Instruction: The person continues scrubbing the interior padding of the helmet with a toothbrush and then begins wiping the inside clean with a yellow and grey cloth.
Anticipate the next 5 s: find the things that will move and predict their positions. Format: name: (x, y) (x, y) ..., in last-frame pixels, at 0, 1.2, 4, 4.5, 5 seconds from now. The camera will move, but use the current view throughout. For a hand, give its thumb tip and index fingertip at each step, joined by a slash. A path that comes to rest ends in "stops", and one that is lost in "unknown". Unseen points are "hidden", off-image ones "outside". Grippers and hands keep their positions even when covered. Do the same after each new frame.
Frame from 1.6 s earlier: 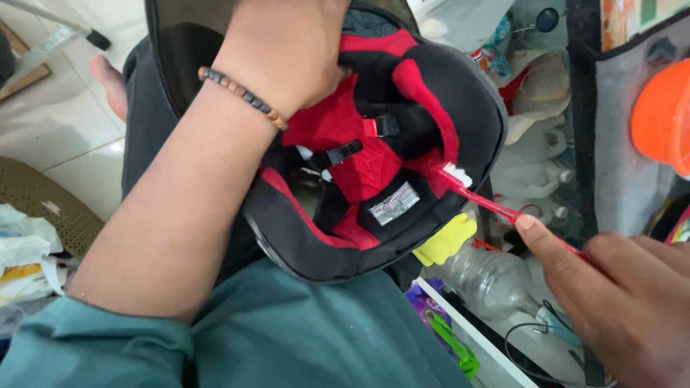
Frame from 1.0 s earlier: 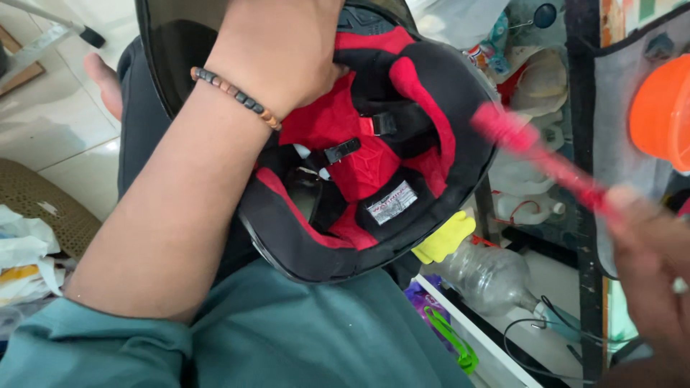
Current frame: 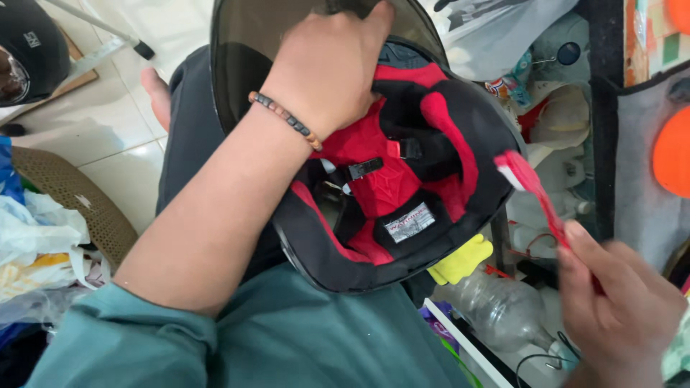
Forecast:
red toothbrush: (552, 218) (524, 197) (444, 276) (416, 275) (417, 285)
left hand: (374, 98)/(385, 14) (365, 85)/(381, 32) (389, 83)/(354, 59) unknown
right hand: (566, 248)/(571, 232) (516, 229)/(531, 213) (449, 287)/(448, 299) (424, 285)/(420, 293) (428, 293)/(428, 305)

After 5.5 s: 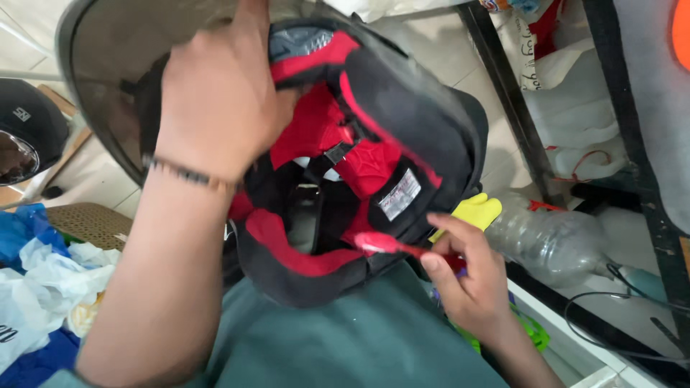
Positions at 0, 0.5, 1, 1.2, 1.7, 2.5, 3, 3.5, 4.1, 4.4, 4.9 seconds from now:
helmet with red and black padding: (340, 162) (338, 162) (332, 142) (335, 165) (341, 135) (350, 138) (340, 154) (338, 170) (332, 146) (322, 147) (313, 146)
red toothbrush: (415, 252) (415, 237) (451, 132) (465, 74) (479, 224) (490, 197) (595, 200) outside (526, 193) (480, 217) (513, 202)
left hand: (300, 93)/(257, 21) (341, 239)/(296, 231) (399, 316)/(378, 242) (430, 347)/(402, 228) (417, 311)/(408, 231) (341, 132)/outside (316, 141)/outside (275, 137)/(313, 8) (319, 108)/(304, 8) (320, 113)/(290, 4) (310, 110)/outside
right hand: (426, 262)/(428, 230) (426, 243)/(422, 217) (461, 146)/(449, 129) (475, 98)/(467, 79) (498, 217)/(485, 235) (502, 204)/(512, 230) (620, 213)/(596, 225) outside (518, 215)/(539, 223) (483, 232)/(506, 230) (503, 219)/(521, 219)

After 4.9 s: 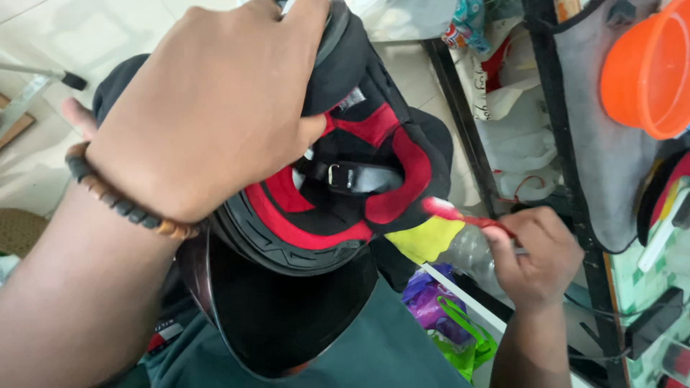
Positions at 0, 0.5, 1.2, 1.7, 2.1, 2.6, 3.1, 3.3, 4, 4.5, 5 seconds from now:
helmet with red and black padding: (318, 164) (319, 163) (328, 188) (330, 186) (326, 183) (322, 192) (324, 185) (321, 181) (320, 167) (312, 170) (313, 175)
red toothbrush: (483, 223) (470, 208) (478, 216) (462, 223) (473, 206) (462, 231) (476, 188) (464, 153) (442, 169) (459, 198) (447, 245)
left hand: (316, 129)/outside (325, 145)/(322, 14) (329, 120)/(363, 38) (332, 104)/(376, 32) (312, 90)/(368, 15) (329, 96)/(360, 31) (312, 99)/(356, 27) (317, 121)/(351, 30) (338, 140)/(338, 8) (334, 140)/(327, 20) (334, 137)/(331, 0)
right hand: (474, 238)/(488, 238) (474, 218)/(474, 241) (489, 234)/(526, 238) (466, 241)/(497, 238) (478, 233)/(528, 241) (476, 242)/(525, 239) (485, 192)/(529, 200) (482, 170)/(517, 188) (452, 183)/(455, 206) (466, 209)/(470, 230) (457, 260)/(470, 252)

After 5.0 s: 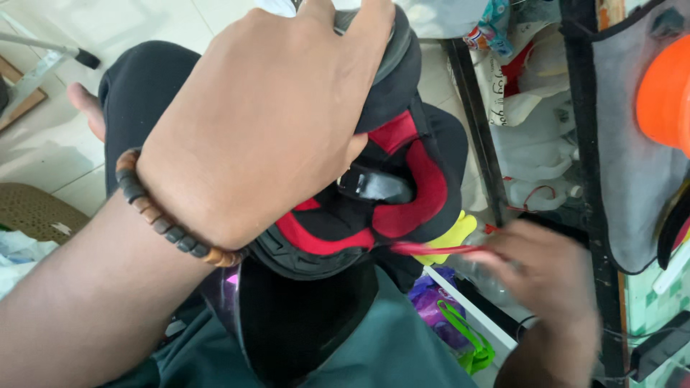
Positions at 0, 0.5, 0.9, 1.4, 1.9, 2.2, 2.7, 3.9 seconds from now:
helmet with red and black padding: (334, 170) (343, 168) (344, 161) (317, 180) (316, 185) (319, 187) (317, 187) hidden
red toothbrush: (461, 250) (458, 239) outside (571, 220) (460, 257) (476, 244) (496, 252) (408, 257)
left hand: (358, 131)/outside (354, 129)/outside (350, 150)/outside (333, 120)/outside (329, 104)/outside (309, 89)/(351, 4) (335, 116)/outside unknown
right hand: (472, 267)/(485, 259) (465, 259)/(475, 258) outside (589, 254)/(586, 232) (486, 292)/(477, 269) (520, 273)/(490, 252) (516, 286)/(501, 263) (433, 276)/(424, 254)

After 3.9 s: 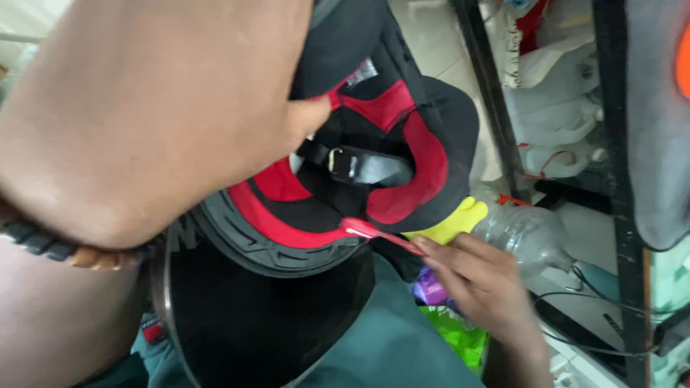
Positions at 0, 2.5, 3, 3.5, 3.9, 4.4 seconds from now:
helmet with red and black padding: hidden hidden hidden (402, 157) (401, 167) (380, 166)
red toothbrush: (408, 245) outside stops
yellow and grey cloth: hidden (454, 200) (423, 205) (416, 212) (515, 207) (459, 163)
right hand: (431, 269)/(420, 246) (506, 257)/(475, 242) (434, 247)/(440, 223) (463, 252)/(471, 179) (569, 195)/(565, 178) (461, 164)/(507, 167)

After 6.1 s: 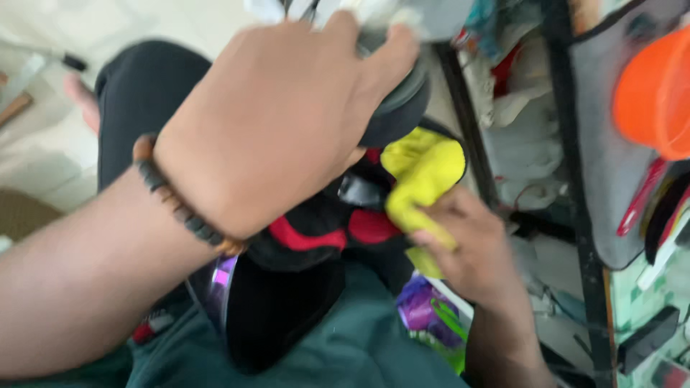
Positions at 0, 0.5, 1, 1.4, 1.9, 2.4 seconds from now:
helmet with red and black padding: (318, 172) (322, 174) (317, 172) (305, 169) (303, 165) (319, 165)
yellow and grey cloth: (423, 189) (406, 210) (355, 212) (316, 286) (303, 254) (293, 248)
left hand: (358, 143)/(404, 25) (357, 87)/(398, 33) (353, 93)/(398, 39) (345, 73)/(379, 34) (342, 66)/(366, 8) (352, 98)/(373, 75)
right hand: (419, 239)/(413, 219) (409, 272)/(401, 250) (331, 262)/(318, 230) (289, 276)/(269, 256) (277, 276)/(278, 228) (279, 278)/(276, 231)

